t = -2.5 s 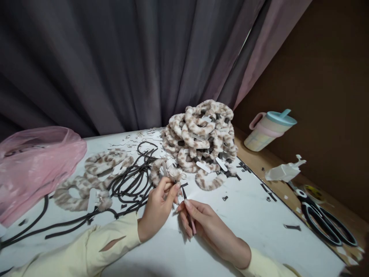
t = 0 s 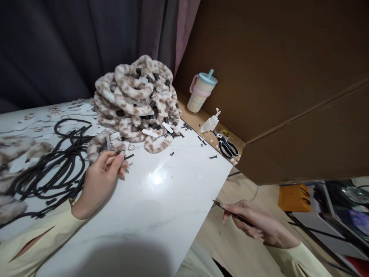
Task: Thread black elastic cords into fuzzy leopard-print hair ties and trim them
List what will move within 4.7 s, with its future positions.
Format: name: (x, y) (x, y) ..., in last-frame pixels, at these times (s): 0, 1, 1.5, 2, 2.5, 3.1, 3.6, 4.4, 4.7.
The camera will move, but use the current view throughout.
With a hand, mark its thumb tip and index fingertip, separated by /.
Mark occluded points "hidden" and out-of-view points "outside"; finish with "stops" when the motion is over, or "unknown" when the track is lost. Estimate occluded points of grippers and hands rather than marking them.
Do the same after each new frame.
fuzzy leopard-print hair tie: (106, 149) (102, 147) (97, 145) (99, 146) (101, 146) (103, 146) stops
pink-handled thread snips: (235, 215) (160, 157) (145, 158) (139, 162) (134, 161) stops
left hand: (126, 155)/(122, 161) (121, 151)/(121, 160) (116, 150)/(116, 158) (119, 151)/(118, 161) (121, 151)/(118, 162) (121, 152)/(121, 161) stops
right hand: (225, 203)/(230, 221) (152, 153)/(158, 166) (135, 159)/(155, 165) (131, 155)/(133, 170) stops

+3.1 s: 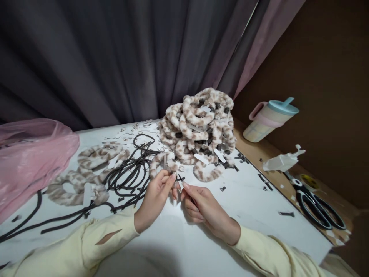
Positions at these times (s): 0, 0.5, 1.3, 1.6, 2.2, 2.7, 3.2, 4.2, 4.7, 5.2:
right hand: (184, 181)/(183, 199) (185, 181)/(181, 199) (185, 180)/(183, 198) (184, 182)/(184, 199) (186, 181)/(189, 200) (189, 181)/(182, 198) (185, 182)/(184, 200) (185, 182)/(186, 198) (186, 184)/(193, 202) (187, 181)/(187, 200)

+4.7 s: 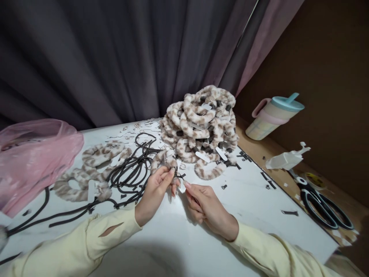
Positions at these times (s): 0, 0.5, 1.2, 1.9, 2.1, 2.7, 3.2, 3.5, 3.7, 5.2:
fuzzy leopard-print hair tie: (165, 165) (165, 166) (165, 168) (166, 169) (167, 170) (169, 171) (169, 171) (168, 170) (168, 169) (176, 179)
pink-handled thread snips: (188, 190) (187, 188) (187, 189) (189, 188) (189, 188) (188, 188) (188, 188) (191, 190) (192, 189) (202, 185)
left hand: (176, 171)/(174, 179) (178, 172)/(175, 180) (177, 173)/(173, 179) (177, 171)/(172, 180) (177, 170)/(173, 181) (180, 172)/(174, 182) (179, 171)/(175, 179) (178, 169)/(173, 175) (177, 168)/(174, 174) (186, 178)/(181, 186)
right hand: (186, 181)/(193, 199) (187, 178)/(187, 197) (185, 180)/(192, 200) (187, 178)/(194, 198) (189, 179)/(196, 200) (184, 179)/(192, 197) (186, 179)/(194, 197) (187, 178)/(190, 198) (190, 176)/(185, 195) (196, 184)/(193, 190)

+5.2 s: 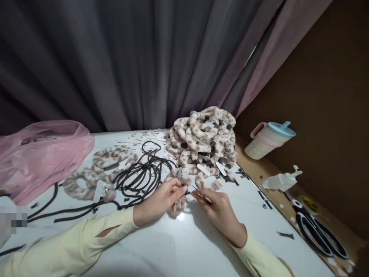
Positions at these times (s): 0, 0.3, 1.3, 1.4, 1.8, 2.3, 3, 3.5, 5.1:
fuzzy leopard-print hair tie: (179, 188) (177, 191) (178, 195) (178, 195) (177, 194) (178, 194) (178, 186) (173, 213) (167, 216)
pink-handled thread snips: (202, 196) (203, 196) (198, 209) (197, 208) (196, 204) (196, 202) (215, 185) (229, 203) (240, 209)
left hand: (189, 187)/(183, 195) (190, 189)/(184, 197) (185, 177)/(182, 186) (185, 177)/(182, 186) (184, 176)/(179, 188) (184, 177)/(179, 189) (190, 196)/(185, 202) (192, 199)/(184, 210) (178, 206)/(171, 213)
right hand: (197, 194)/(193, 200) (198, 195)/(195, 201) (197, 195)/(197, 217) (197, 193)/(197, 214) (194, 190)/(196, 209) (193, 189)/(196, 211) (211, 186)/(215, 200) (220, 202)/(219, 193) (271, 176)/(279, 179)

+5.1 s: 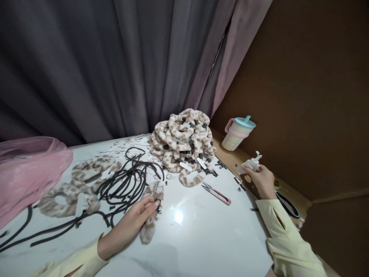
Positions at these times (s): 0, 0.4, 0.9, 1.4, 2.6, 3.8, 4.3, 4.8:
fuzzy leopard-print hair tie: (151, 213) (146, 205) (142, 201) stops
white glue bottle: (249, 166) (196, 173) (161, 187) (163, 189) (166, 187) hidden (245, 167) (237, 167)
left hand: (160, 202)/(156, 210) (153, 193)/(150, 203) (151, 190)/(148, 199) (151, 190)/(148, 199) (151, 192)/(149, 200) stops
right hand: (241, 162)/(249, 164) (208, 177)/(202, 169) (180, 193)/(171, 189) (182, 191)/(171, 189) (179, 193)/(173, 188) unknown

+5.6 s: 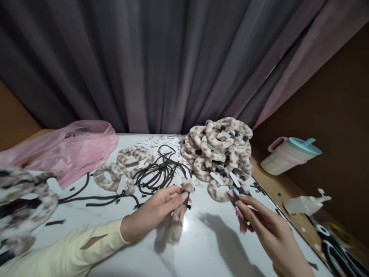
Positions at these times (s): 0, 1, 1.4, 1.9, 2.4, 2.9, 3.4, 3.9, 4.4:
fuzzy leopard-print hair tie: (179, 212) (181, 212) (181, 211) (178, 207) (177, 209) (176, 196) (172, 188) (174, 183) (173, 181)
pink-handled thread snips: (241, 210) (206, 218) (208, 218) (203, 210) (192, 204) (188, 196) (181, 190) (185, 188) (192, 185)
left hand: (188, 195)/(185, 204) (185, 190)/(188, 199) (187, 190)/(188, 203) (188, 189)/(186, 202) (187, 186)/(193, 199) (179, 177)/(186, 187) (174, 173)/(180, 176) (177, 172)/(182, 174) (175, 165)/(183, 169)
right hand: (241, 205)/(234, 204) (198, 220)/(196, 223) (200, 219)/(197, 221) (203, 213)/(202, 219) (201, 217)/(192, 199) (193, 207)/(185, 194) (184, 197)/(179, 190) (185, 192)/(181, 192) (192, 189)/(198, 204)

